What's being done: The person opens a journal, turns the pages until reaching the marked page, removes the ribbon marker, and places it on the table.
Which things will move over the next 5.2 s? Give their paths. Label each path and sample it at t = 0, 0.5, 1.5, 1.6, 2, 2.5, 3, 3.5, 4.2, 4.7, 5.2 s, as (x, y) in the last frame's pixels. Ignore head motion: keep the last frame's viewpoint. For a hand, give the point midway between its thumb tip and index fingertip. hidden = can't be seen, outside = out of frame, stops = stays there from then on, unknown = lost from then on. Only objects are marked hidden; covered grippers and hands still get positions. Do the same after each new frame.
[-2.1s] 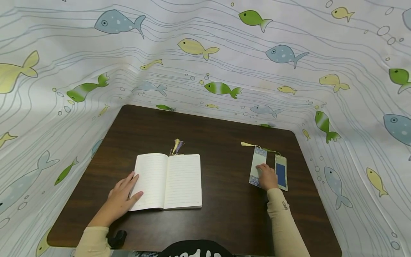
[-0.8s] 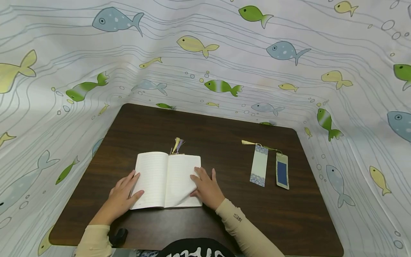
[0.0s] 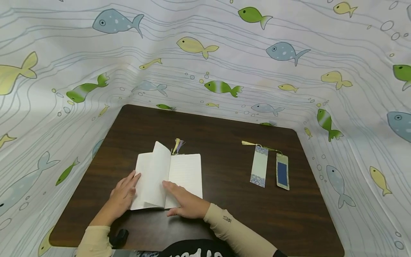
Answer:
right hand: (160, 200) (158, 204) (189, 191) (189, 191) (188, 188) (179, 182) (157, 211) (166, 201) (190, 192) (188, 185) (177, 182)

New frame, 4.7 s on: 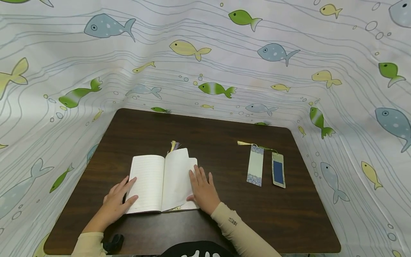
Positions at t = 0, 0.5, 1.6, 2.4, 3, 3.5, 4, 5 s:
pale yellow bookmark with yellow tassel: hidden hidden (173, 182) (182, 178) (198, 172) (233, 165) stops
right hand: (184, 187) (173, 184) (160, 205) (177, 188) (198, 178) (231, 171) (201, 175) (181, 187)

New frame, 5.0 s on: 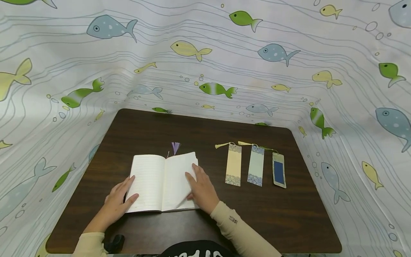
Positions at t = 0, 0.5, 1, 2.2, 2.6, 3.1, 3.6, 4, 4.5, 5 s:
right hand: (182, 187) (160, 196) (154, 206) (185, 190) (182, 183) (164, 190) (156, 210) (180, 197) (188, 193) (186, 184)

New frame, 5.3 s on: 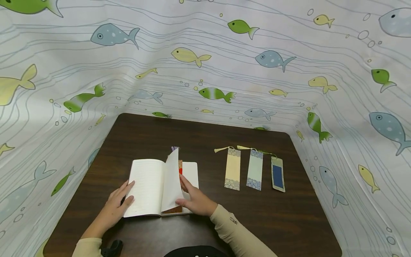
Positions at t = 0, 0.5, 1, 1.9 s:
red bookmark with purple tassel: (179, 181) (179, 181) (180, 183) (211, 176)
right hand: (172, 189) (148, 216) (168, 199) (200, 185)

